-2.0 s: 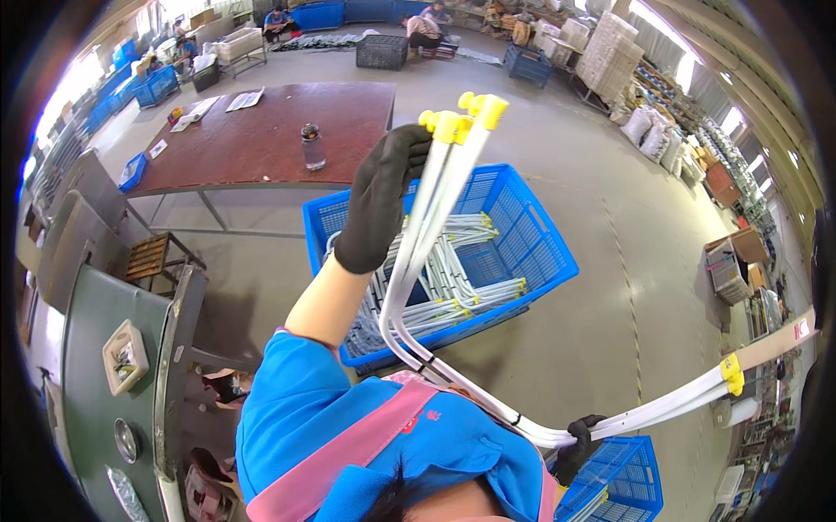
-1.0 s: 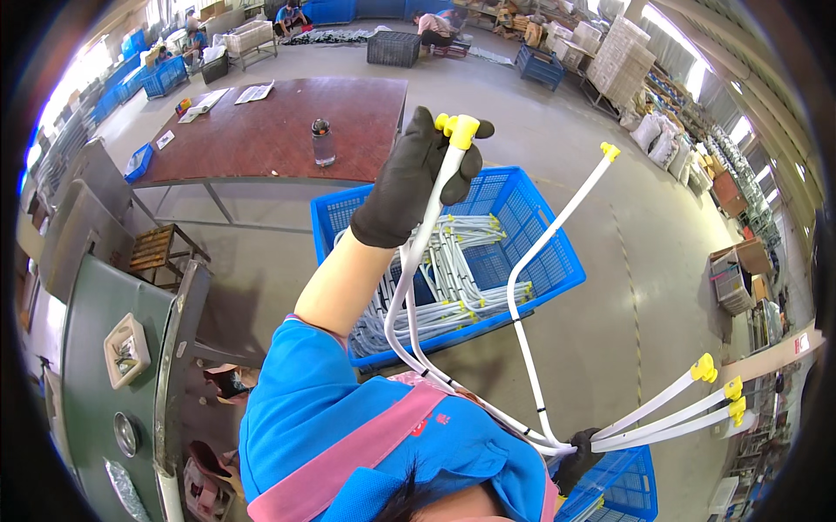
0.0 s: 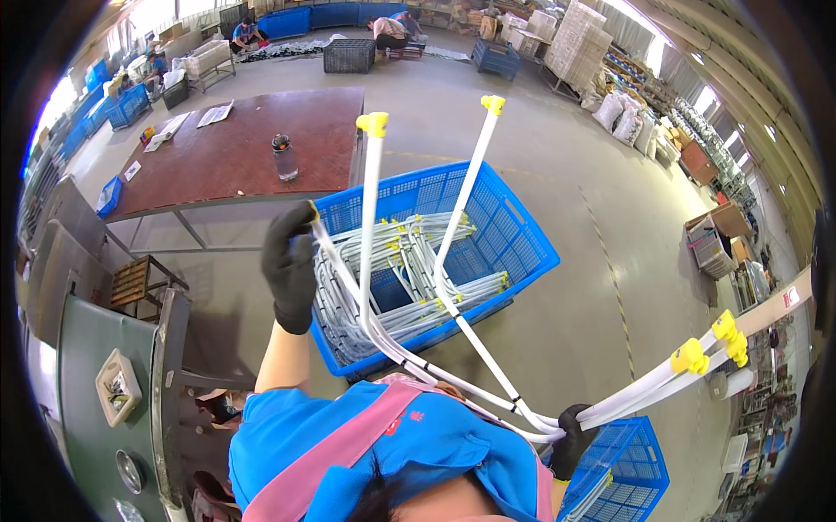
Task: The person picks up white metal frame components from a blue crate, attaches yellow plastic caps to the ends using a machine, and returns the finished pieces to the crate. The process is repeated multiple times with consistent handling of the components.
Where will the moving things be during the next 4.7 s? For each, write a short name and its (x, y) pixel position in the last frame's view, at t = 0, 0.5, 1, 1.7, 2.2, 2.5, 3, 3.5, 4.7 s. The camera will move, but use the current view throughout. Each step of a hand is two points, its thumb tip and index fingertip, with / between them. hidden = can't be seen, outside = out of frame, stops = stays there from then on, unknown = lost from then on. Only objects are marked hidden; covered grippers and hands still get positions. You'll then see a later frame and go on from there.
bundle of white U-shaped tubes with yellow caps: (468, 385) (451, 386) (443, 388) (456, 384) (480, 399) (484, 405) (484, 402) (485, 405) (396, 364)
left hand: (304, 236)/(301, 210) (376, 196)/(417, 208) (414, 265)/(433, 226) (478, 315)/(504, 269) (423, 307)/(442, 276) (391, 320)/(414, 280) (387, 321)/(402, 291) (390, 322)/(404, 290) (359, 204)/(369, 204)
right hand: (565, 420)/(573, 419) (571, 413)/(580, 411) (568, 384)/(567, 381) (544, 390)/(537, 392) (609, 426)/(610, 424) (627, 431)/(628, 431) (621, 434)/(628, 437) (620, 431)/(623, 432) (519, 346)/(518, 352)

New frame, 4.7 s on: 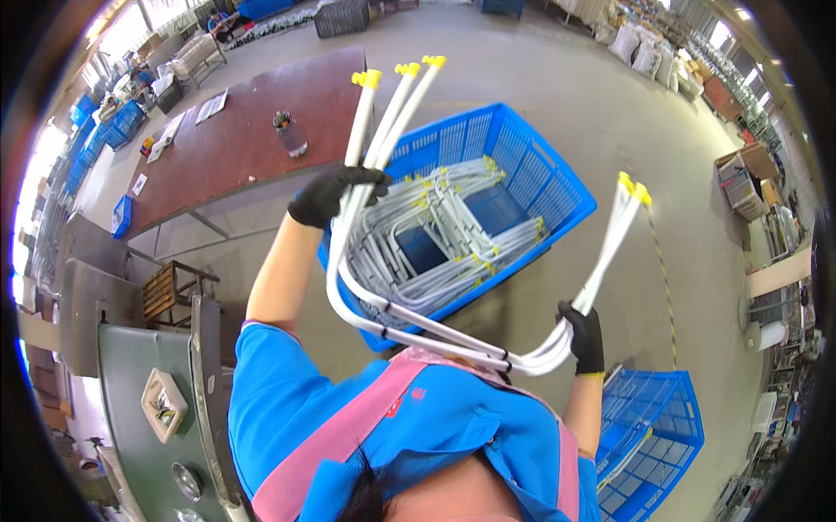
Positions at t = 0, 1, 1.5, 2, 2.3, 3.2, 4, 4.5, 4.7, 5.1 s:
bundle of white U-shaped tubes with yellow caps: (438, 334) (368, 341) (351, 288) (398, 244) (398, 244) hidden hidden hidden hidden hidden
bundle of white U-shaped tubes with yellow caps: hidden hidden hidden hidden (606, 468) (606, 468) (585, 449) (616, 461) (622, 492) outside
left hand: (375, 174)/(386, 171) (316, 257)/(318, 241) (321, 193)/(331, 173) (377, 317)/(379, 309) (446, 341)/(447, 341) (603, 459)/(601, 454) (573, 440)/(579, 429) (611, 450)/(613, 447) (626, 471)/(622, 473) outside
right hand: (564, 308)/(563, 314) (476, 331)/(471, 330) (452, 297)/(454, 294) (501, 388)/(503, 393) (505, 441)/(505, 442) outside outside outside outside outside

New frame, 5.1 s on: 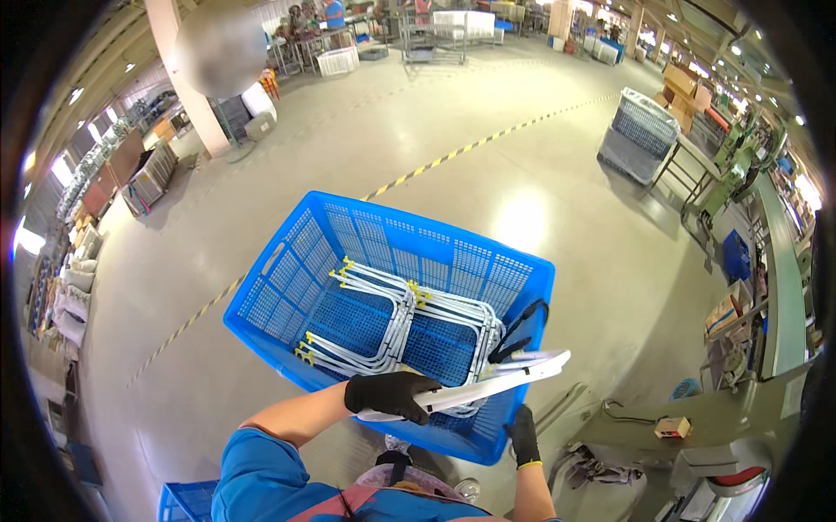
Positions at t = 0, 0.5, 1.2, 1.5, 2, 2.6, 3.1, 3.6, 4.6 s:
bundle of white U-shaped tubes with yellow caps: (464, 391) (510, 517) outside outside outside outside outside outside outside
left hand: (422, 424)/(436, 399) outside outside outside outside outside outside outside outside
right hand: (520, 407)/(520, 407) (599, 464)/(552, 437) outside outside outside outside outside outside/(668, 517) (650, 521)/(651, 506)

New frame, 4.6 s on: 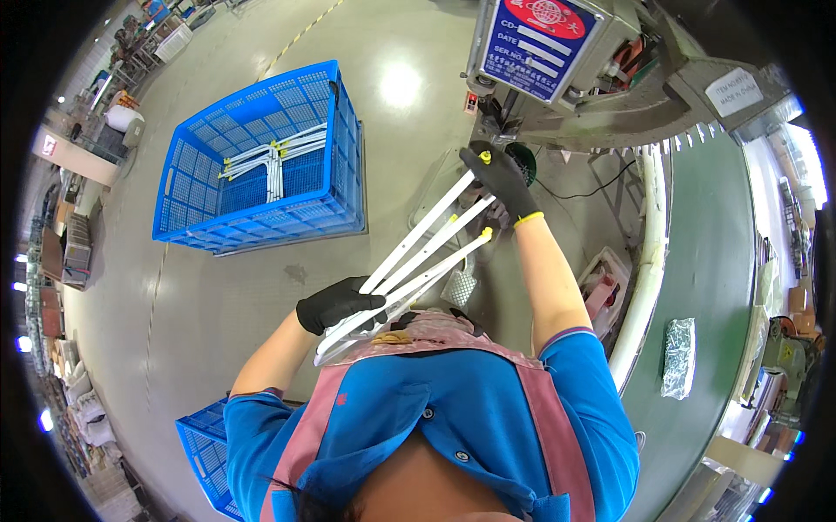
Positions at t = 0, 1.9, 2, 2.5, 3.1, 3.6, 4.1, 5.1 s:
left hand: (386, 299)/(391, 296) (384, 308)/(387, 299) (383, 309)/(387, 304) (379, 321)/(385, 316) (383, 330)/(391, 317) (387, 324)/(391, 307) (387, 319)/(390, 302) (366, 321)/(371, 312)
right hand: (467, 154)/(476, 152) (476, 154)/(482, 149) (476, 153)/(480, 149) (475, 170)/(475, 170) (489, 179)/(491, 175) (482, 150)/(480, 137) (468, 146)/(470, 142) (462, 149)/(463, 155)

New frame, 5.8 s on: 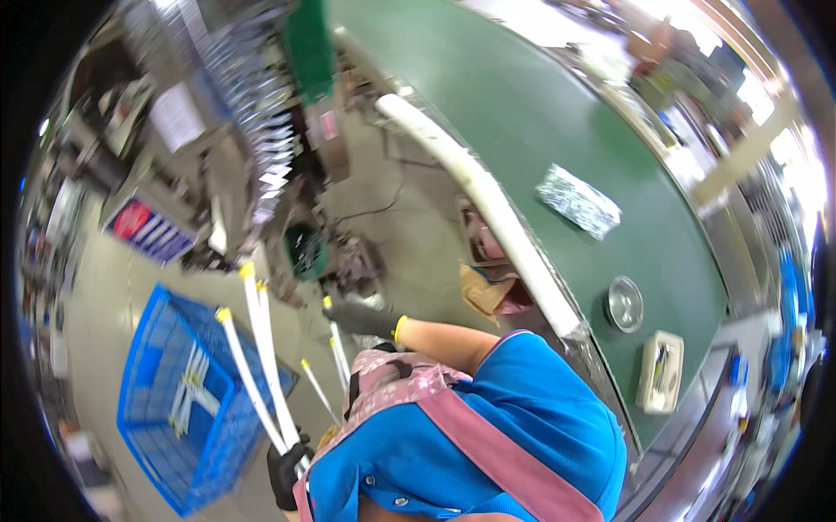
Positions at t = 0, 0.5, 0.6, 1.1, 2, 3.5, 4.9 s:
bundle of white U-shaped tubes with yellow caps: (277, 391) (254, 358) (270, 343) (295, 328) (328, 332) (264, 372) (265, 372)
left hand: (298, 449)/(292, 432) (192, 344)/(188, 310) (174, 336)/(177, 289) (180, 357)/(193, 320) (252, 362)/(267, 352) (258, 438)/(264, 421) (264, 436)/(268, 421)
right hand: (333, 322)/(332, 319) (371, 349)/(373, 366) (361, 364)/(342, 374) (400, 299)/(356, 286) (249, 371)/(242, 373) (264, 270)/(267, 260) (259, 268)/(263, 253)

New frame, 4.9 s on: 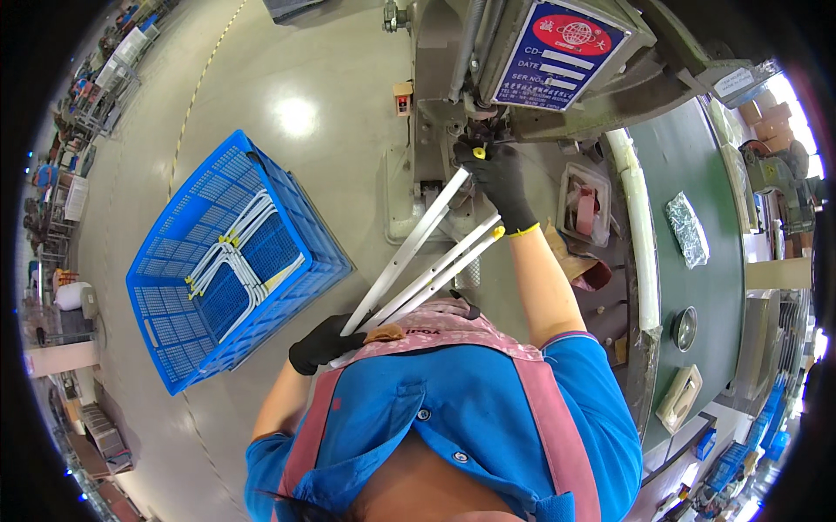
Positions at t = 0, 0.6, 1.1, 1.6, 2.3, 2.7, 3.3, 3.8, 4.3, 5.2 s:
bundle of white U-shaped tubes with yellow caps: (411, 268) (413, 267) (409, 271) (405, 273) (422, 283) stops
left hand: (366, 340)/(372, 322) (366, 337)/(372, 319) (364, 335)/(364, 332) (369, 339)/(371, 329) (394, 349)/(393, 336) (395, 348)/(394, 337) (407, 363)/(406, 352) (402, 361)/(400, 350) (409, 359)/(407, 348) (422, 379)/(417, 357)
right hand: (457, 154)/(461, 140) (463, 153)/(467, 141) (460, 149)/(461, 140) (461, 165)/(461, 165) (483, 181)/(481, 171) (479, 176)/(476, 164) (476, 161)/(471, 147) (452, 167)/(449, 148) (448, 148)/(444, 139) (467, 198)/(463, 191)

